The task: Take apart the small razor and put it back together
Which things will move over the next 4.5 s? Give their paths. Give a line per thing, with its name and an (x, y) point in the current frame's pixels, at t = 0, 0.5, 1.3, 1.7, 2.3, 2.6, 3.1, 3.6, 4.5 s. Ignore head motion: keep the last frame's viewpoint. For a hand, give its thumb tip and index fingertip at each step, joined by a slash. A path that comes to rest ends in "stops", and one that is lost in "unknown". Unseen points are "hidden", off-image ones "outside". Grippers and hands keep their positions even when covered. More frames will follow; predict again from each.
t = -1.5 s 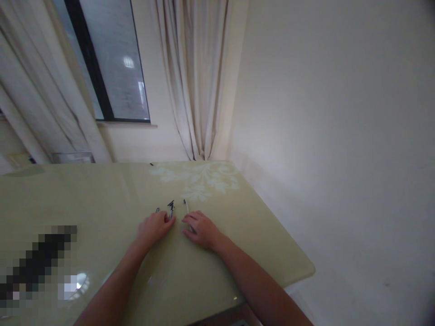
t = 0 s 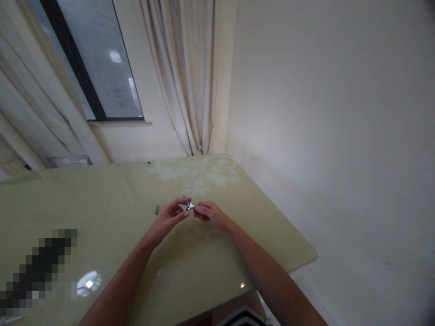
black and silver razor handle: (196, 208) (204, 204) (238, 191) (226, 195) (207, 210) (203, 214) (203, 212) (198, 211) (196, 211)
small razor blade cartridge: (188, 205) (184, 203) (226, 193) stops
small razor blade cartridge: (157, 210) (157, 210) (157, 210) (157, 210) (192, 207) stops
left hand: (190, 211)/(190, 201) (188, 210)/(188, 200) (222, 204)/(221, 197) unknown
right hand: (195, 207)/(196, 217) (201, 202)/(200, 212) (243, 180)/(238, 185) (226, 183)/(223, 189) (198, 201)/(195, 207) (195, 207)/(191, 213) (196, 205)/(192, 212) (194, 208)/(200, 221) (195, 209)/(200, 222)

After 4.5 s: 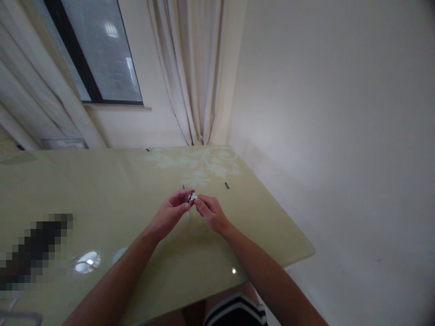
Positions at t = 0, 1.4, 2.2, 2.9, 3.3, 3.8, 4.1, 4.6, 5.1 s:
black and silver razor handle: (196, 202) (201, 201) (215, 189) (239, 183) (239, 183) (238, 187) (237, 191) stops
white toothbrush with dark bristles: (188, 211) (188, 211) (188, 211) (187, 201) (190, 197) (243, 178) (251, 176) (242, 176) (243, 179)
small razor blade cartridge: (227, 186) (227, 186) (227, 186) (227, 186) (227, 186) (224, 185) (223, 184) (212, 192) (205, 207)
small razor blade cartridge: (190, 197) (191, 197) (206, 182) (233, 178) (233, 180) (230, 182) stops
left hand: (191, 204)/(192, 192) (193, 204)/(193, 194) (194, 202)/(190, 194) (186, 208)/(182, 215) (187, 205)/(183, 212) (223, 188)/(220, 193) (227, 187)/(224, 184) (216, 195)/(214, 190) (212, 210)/(206, 206)
right hand: (195, 200)/(200, 213) (194, 200)/(195, 210) (207, 187)/(208, 187) (234, 182)/(235, 185) (233, 180)/(235, 184) (235, 171)/(229, 183) (247, 171)/(240, 180) (236, 173)/(230, 182) (237, 189)/(237, 187)

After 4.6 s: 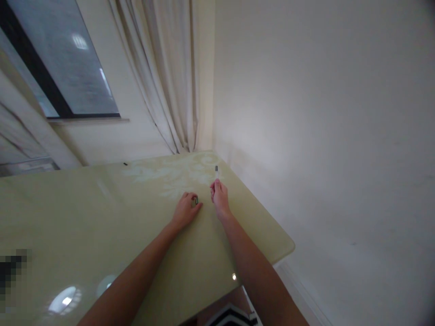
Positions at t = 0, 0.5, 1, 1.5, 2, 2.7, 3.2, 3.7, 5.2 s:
white toothbrush with dark bristles: (217, 182) (222, 184) (217, 189) (178, 203) (182, 199) (183, 197) (180, 205) (178, 210) (180, 204)
small razor blade cartridge: (196, 200) (188, 218) (177, 214) (176, 215) (178, 212) (175, 210) (166, 206) (165, 209) (162, 204)
left hand: (200, 203)/(198, 198) (196, 219)/(190, 216) (185, 218)/(175, 211) (183, 218)/(174, 211) (181, 216)/(177, 212) (179, 215)/(175, 205) (171, 210)/(166, 204) (171, 210)/(166, 203) (166, 208)/(163, 202)
right hand: (217, 178)/(212, 188) (221, 193)/(221, 192) (218, 197)/(219, 195) (178, 211)/(182, 214) (182, 210)/(185, 212) (184, 200)/(182, 205) (184, 206)/(182, 207) (183, 207)/(181, 207) (182, 206)/(183, 212)

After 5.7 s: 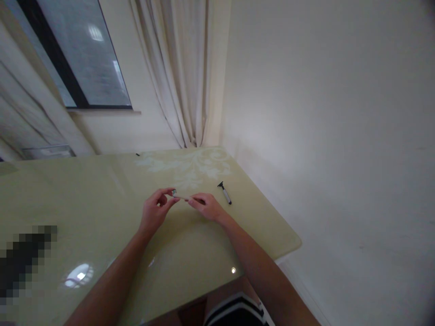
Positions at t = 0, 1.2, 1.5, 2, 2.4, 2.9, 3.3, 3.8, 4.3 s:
right hand: (190, 199)/(189, 204) (189, 198)/(189, 203) (189, 197)/(188, 200) (191, 196)/(189, 196) (191, 196)/(189, 194) (190, 198)/(187, 196) stops

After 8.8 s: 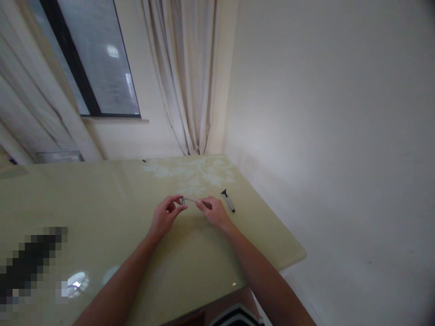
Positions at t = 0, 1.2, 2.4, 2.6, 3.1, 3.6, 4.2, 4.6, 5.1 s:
black and silver razor handle: (229, 202) (229, 202) (226, 198) (224, 196) (199, 203) (169, 206) (168, 205) (165, 210) (166, 210)
white toothbrush with dark bristles: (198, 202) (243, 191) (239, 199) (239, 199) (239, 199) (239, 199) (239, 199) (239, 199) (236, 198)
small razor blade cartridge: (182, 201) (216, 203) (172, 206) (161, 209) (159, 209) (157, 209) stops
small razor blade cartridge: (224, 191) (224, 191) (220, 193) (219, 190) (196, 196) (168, 199) (167, 197) (163, 198) (163, 198)
left hand: (185, 205)/(182, 198) (220, 206)/(215, 201) (174, 208)/(173, 204) (161, 212)/(161, 208) (161, 213)/(161, 208) (158, 211)/(157, 207) stops
right hand: (196, 204)/(196, 209) (241, 194)/(240, 196) (225, 199)/(226, 200) (222, 198)/(223, 200) (200, 198)/(197, 201) (172, 200)/(170, 199) (167, 206)/(169, 204) (164, 203)/(170, 201) (238, 197)/(239, 196)

